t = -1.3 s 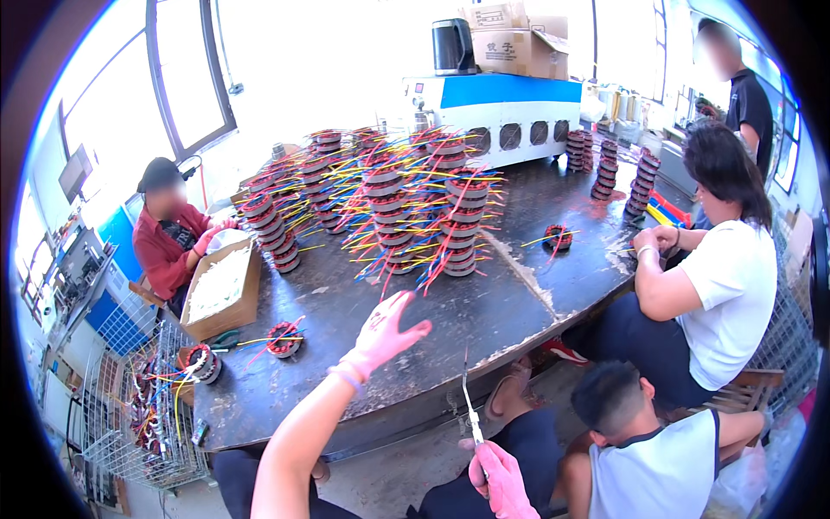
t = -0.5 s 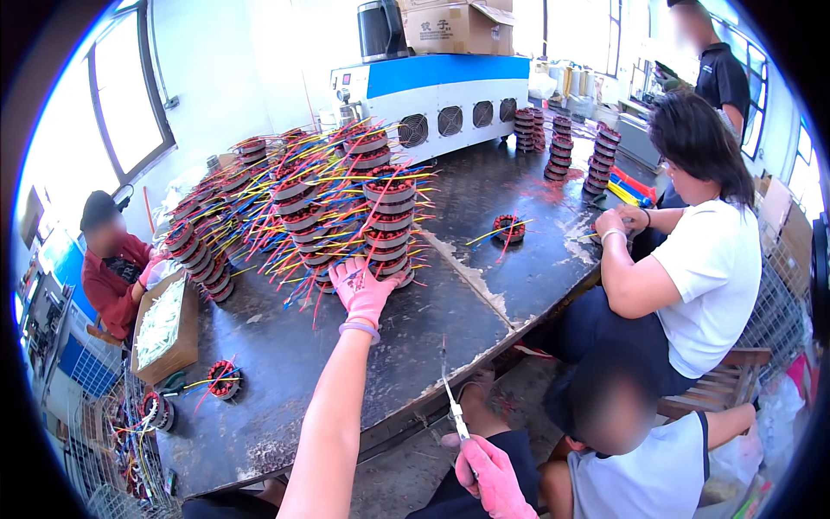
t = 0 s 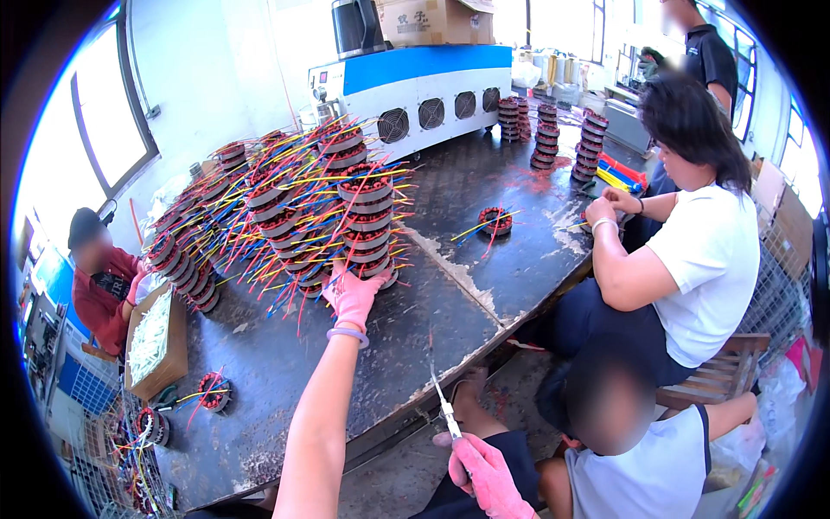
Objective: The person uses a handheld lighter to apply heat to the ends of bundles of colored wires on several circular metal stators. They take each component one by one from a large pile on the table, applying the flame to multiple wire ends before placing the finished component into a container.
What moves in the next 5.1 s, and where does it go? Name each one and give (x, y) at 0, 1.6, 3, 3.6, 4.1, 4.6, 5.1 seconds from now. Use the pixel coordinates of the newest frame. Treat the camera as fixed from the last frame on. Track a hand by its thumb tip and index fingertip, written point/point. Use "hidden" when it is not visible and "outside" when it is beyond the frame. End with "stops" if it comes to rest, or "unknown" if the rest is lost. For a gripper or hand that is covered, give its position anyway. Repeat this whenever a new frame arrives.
white-handled gas torch lighter: (450, 415) (455, 431) (375, 488) (402, 479) (367, 502) (317, 514) (324, 512)
stack of wired stators: (368, 239) (363, 256) (297, 333) (287, 343) stops
round stator with colored wires: (366, 186) (359, 207) (258, 304) (242, 296) (162, 385) (199, 480) (180, 478)
left hand: (389, 275)/(344, 259) (388, 291)/(344, 280) (296, 403)/(255, 357) (273, 315)/(251, 228) (182, 387)/(160, 310) (255, 472)/(223, 427) (240, 483)/(222, 431)
right hand: (456, 441)/(435, 440) (462, 458)/(440, 456) (386, 513)/(367, 509) (414, 506)/(390, 499) outside outside outside

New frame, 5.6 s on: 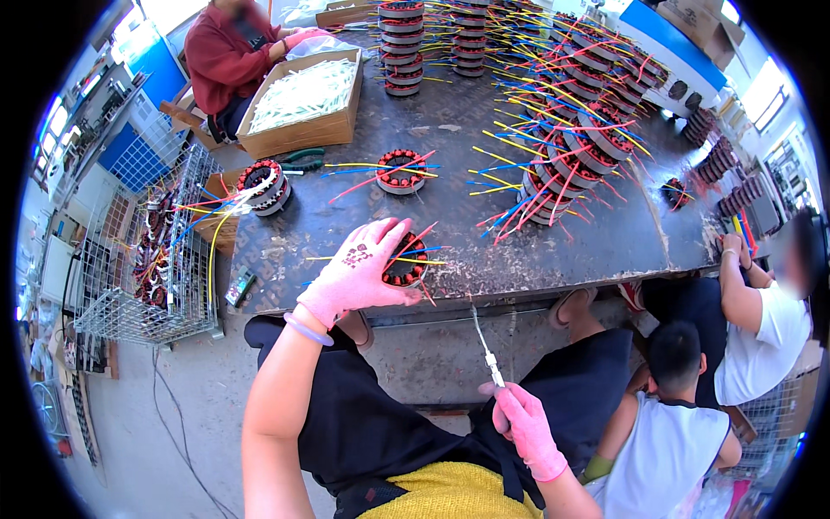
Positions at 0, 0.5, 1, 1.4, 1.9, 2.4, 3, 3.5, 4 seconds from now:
white-handled gas torch lighter: (493, 365) (489, 363) (470, 367) (470, 367) (483, 366) (483, 366) (472, 368) stops
left hand: (407, 297)/(405, 222) (424, 293)/(417, 225) (400, 298)/(401, 225) (400, 299)/(403, 228) (425, 293)/(420, 226) (427, 298)/(420, 231) (402, 302)/(403, 228) stops
right hand: (501, 390)/(481, 391) (497, 390)/(479, 391) (478, 394)/(461, 394) (477, 395)/(462, 395) (487, 393)/(471, 392) (488, 392)/(473, 390) (480, 394)/(463, 396) stops

